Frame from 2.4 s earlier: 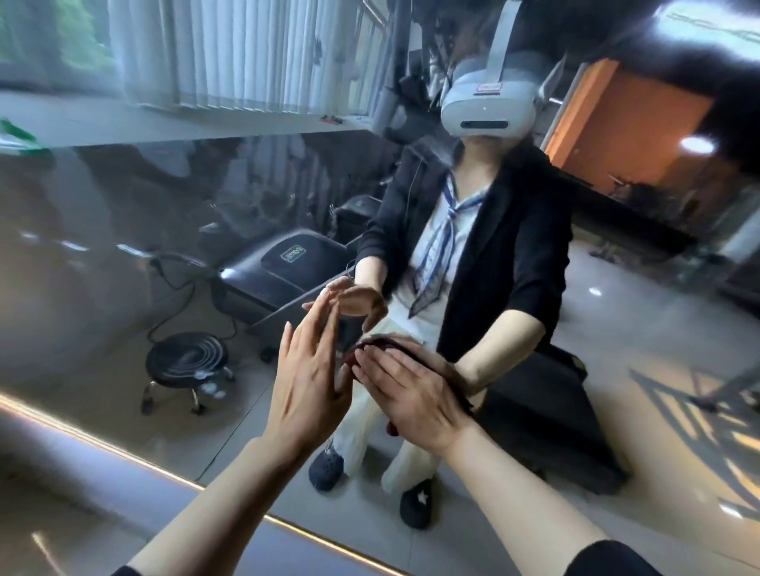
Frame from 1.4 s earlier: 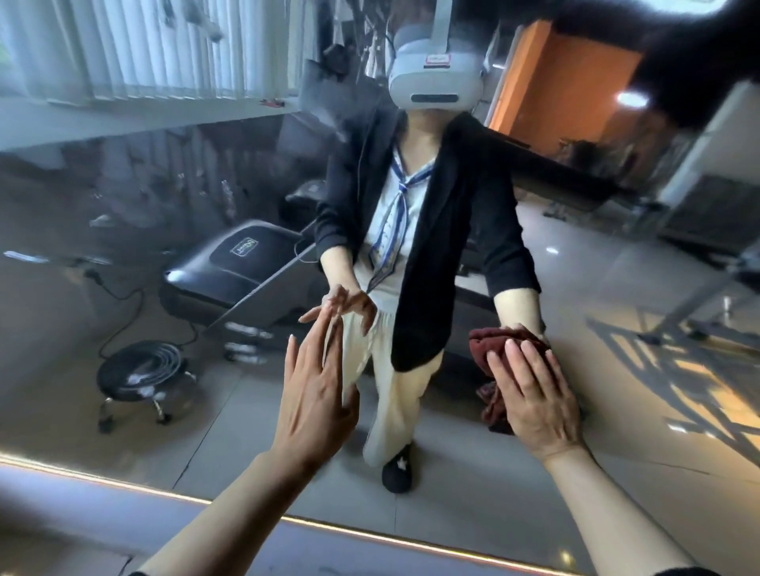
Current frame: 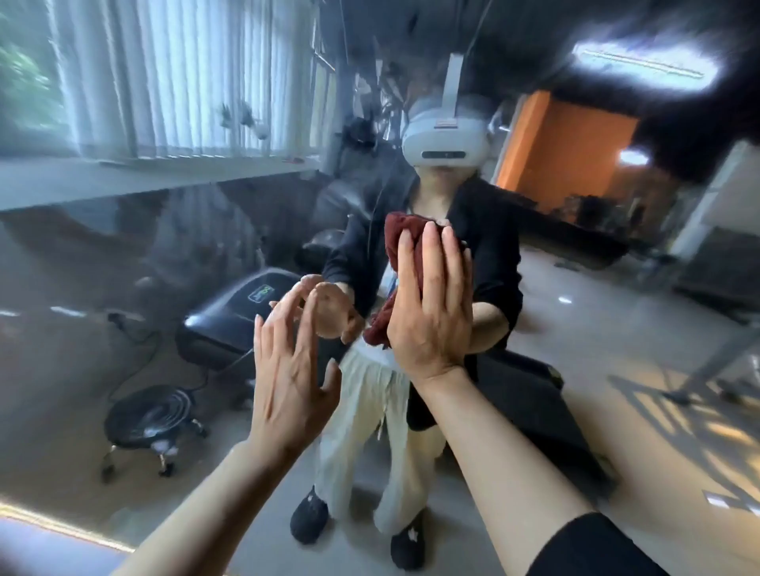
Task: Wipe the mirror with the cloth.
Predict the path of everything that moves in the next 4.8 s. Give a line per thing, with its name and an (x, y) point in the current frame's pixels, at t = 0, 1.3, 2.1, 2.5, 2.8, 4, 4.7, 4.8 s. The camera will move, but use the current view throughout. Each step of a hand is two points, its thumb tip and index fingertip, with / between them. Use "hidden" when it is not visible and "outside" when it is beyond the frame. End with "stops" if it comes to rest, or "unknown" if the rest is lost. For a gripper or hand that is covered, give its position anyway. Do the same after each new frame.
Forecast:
dark red cloth: (410, 264) (177, 284) (251, 302) (267, 370) (290, 285) (473, 245) (92, 64) (95, 70)
left hand: (334, 364)/(317, 289) (177, 382)/(154, 313) (181, 418)/(166, 352) (194, 428)/(180, 361) (220, 424)/(205, 355) (277, 274)/(264, 177) (76, 141)/(56, 63) (82, 134)/(61, 61)
right hand: (418, 269)/(413, 229) (185, 309)/(163, 282) (263, 304)/(244, 275) (276, 384)/(250, 358) (294, 290)/(283, 257) (487, 246)/(505, 201) (70, 58)/(89, 19) (92, 73)/(95, 29)

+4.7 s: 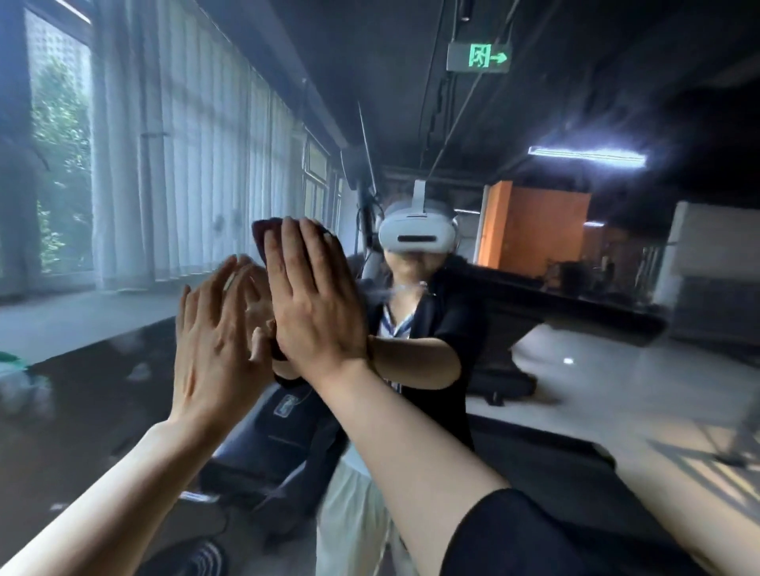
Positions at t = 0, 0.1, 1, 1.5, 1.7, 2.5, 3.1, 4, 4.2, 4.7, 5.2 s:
dark red cloth: (291, 267) (291, 271) (452, 325) (311, 393) (363, 420) (446, 323) (405, 325) (432, 196) (569, 237) (722, 117) (401, 43)
left hand: (255, 329)/(242, 265) (259, 322)/(244, 262) (292, 323)/(272, 260) (320, 383)/(318, 382) (361, 364)/(375, 356) (277, 365)/(261, 308) (324, 336)/(317, 285) (385, 214)/(365, 160) (463, 234)/(463, 167) (494, 208)/(475, 141) (326, 154)/(295, 97)
right hand: (289, 271)/(281, 229) (298, 278)/(288, 237) (451, 317)/(481, 292) (310, 406)/(331, 324) (358, 416)/(410, 336) (391, 320)/(430, 291) (366, 350)/(352, 308) (391, 219)/(383, 171) (525, 247)/(522, 199) (689, 71)/(737, 26) (341, 34)/outside

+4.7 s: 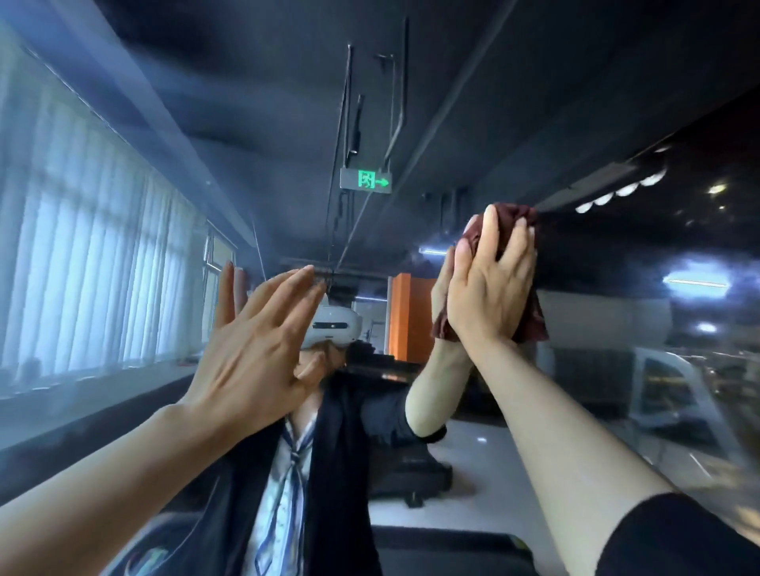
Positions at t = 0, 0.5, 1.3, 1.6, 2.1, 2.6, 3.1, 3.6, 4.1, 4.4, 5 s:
dark red cloth: (499, 271) (245, 203) (501, 316) (590, 327) (366, 192) (97, 165) (150, 247) (107, 371) (94, 381) (67, 438) (59, 448)
left hand: (330, 349)/(316, 285) (156, 301)/(129, 243) (392, 352)/(397, 296) (410, 361)/(417, 304) (214, 299)/(214, 252) outside outside (17, 525)/outside outside outside outside
right hand: (470, 240)/(494, 212) (183, 193)/(198, 147) (470, 315)/(481, 271) (577, 293)/(599, 273) (318, 172)/(335, 137) (18, 160)/(33, 113) (87, 251)/(92, 201) (69, 414)/(29, 371) (50, 395)/(30, 341) (63, 461)/outside (36, 483)/outside

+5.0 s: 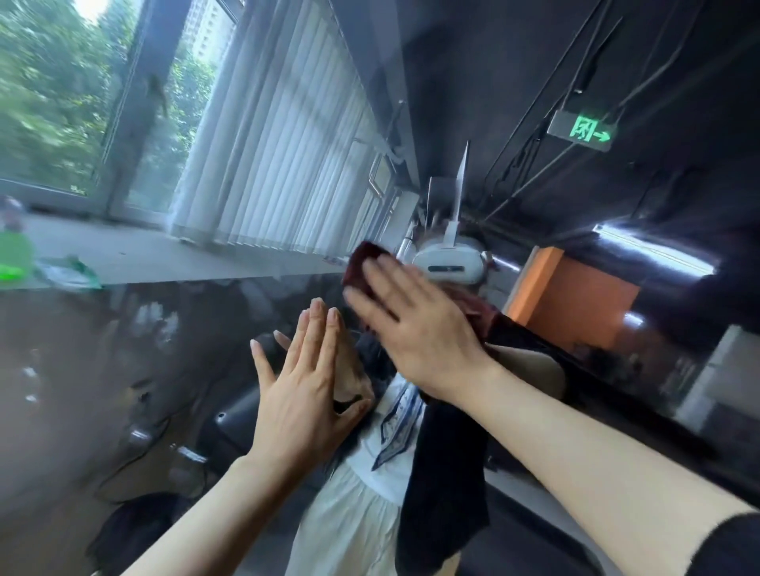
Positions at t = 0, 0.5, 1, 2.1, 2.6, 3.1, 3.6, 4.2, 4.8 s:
dark red cloth: (404, 297) (356, 332) (351, 413) (504, 456) (530, 439) (516, 386) (511, 297) (472, 267) (439, 221)
left hand: (370, 403)/(327, 311) (332, 418)/(268, 335) (281, 486)/(267, 391) (385, 525)/(371, 437) (431, 459)/(456, 397) (401, 382)/(391, 307) (405, 267)/(365, 190) (377, 263)/(361, 195) (328, 136)/(316, 81)
right hand: (384, 315)/(357, 276) (345, 348)/(316, 317) (346, 433)/(314, 407) (493, 468)/(485, 430) (509, 451)/(515, 412) (502, 397)/(499, 355) (494, 313)/(501, 261) (467, 282)/(462, 229) (441, 242)/(437, 191)

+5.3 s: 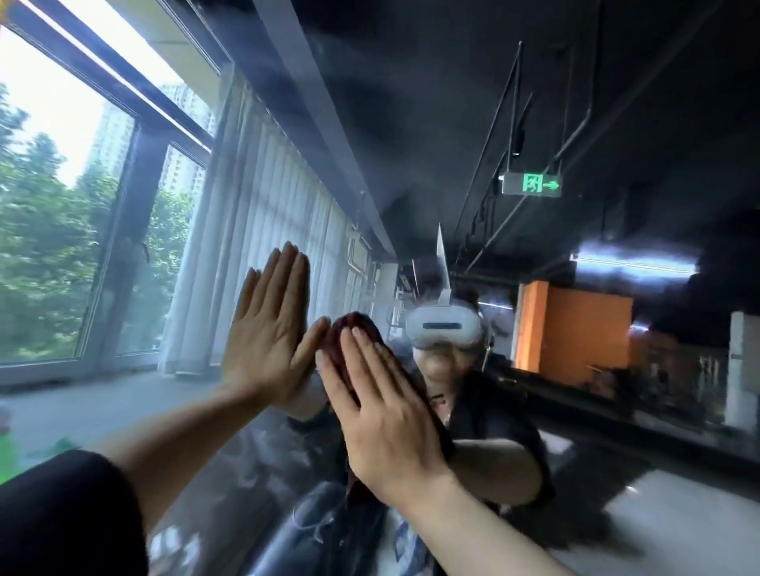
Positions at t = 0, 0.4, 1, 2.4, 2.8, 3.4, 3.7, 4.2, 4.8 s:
dark red cloth: (359, 374) (458, 341) (384, 343) (292, 313) (310, 341) (372, 329) (363, 343) (297, 288) (386, 250)
left hand: (323, 310)/(298, 253) (320, 309)/(298, 252) (313, 305)/(295, 252) (220, 333)/(225, 280) (236, 358)/(239, 292) (280, 331)/(284, 265) (275, 331)/(282, 266) (213, 325)/(244, 260) (239, 265)/(245, 210)
right hand: (360, 392)/(336, 344) (445, 348)/(463, 295) (384, 345)/(373, 296) (277, 300)/(309, 264) (297, 337)/(324, 295) (363, 306)/(393, 263) (356, 324)/(390, 287) (289, 285)/(300, 239) (384, 216)/(421, 190)

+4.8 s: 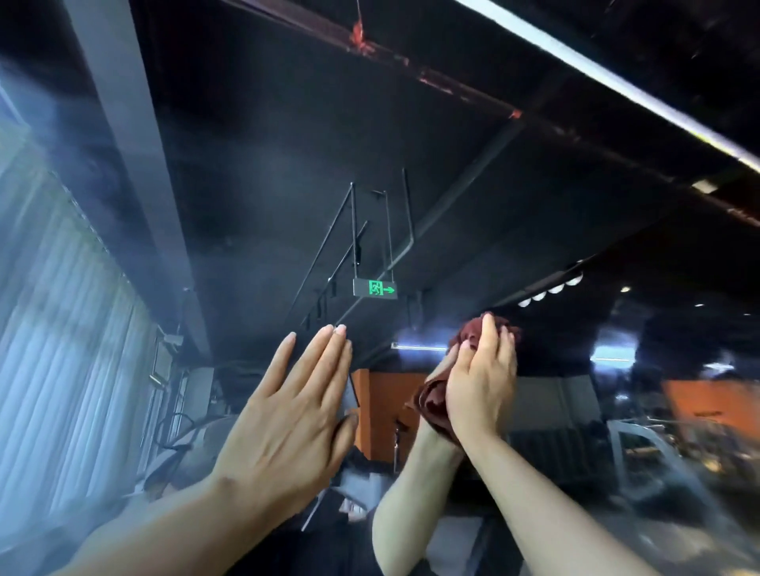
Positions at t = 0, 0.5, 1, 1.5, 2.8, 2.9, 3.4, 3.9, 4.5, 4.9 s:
dark red cloth: (467, 371) (472, 351) (472, 354) (314, 297) (364, 468) (347, 522) outside outside outside outside
left hand: (352, 410)/(339, 344) (354, 407)/(337, 340) (343, 403)/(335, 334) (151, 368)/(125, 308) (274, 573)/(273, 481) outside/(269, 505) outside outside outside outside
right hand: (471, 342)/(488, 320) (474, 325)/(488, 297) (471, 326)/(485, 298) (296, 271)/(311, 234) (340, 481)/(350, 423) (338, 535)/(329, 475) outside/(455, 544) outside outside outside

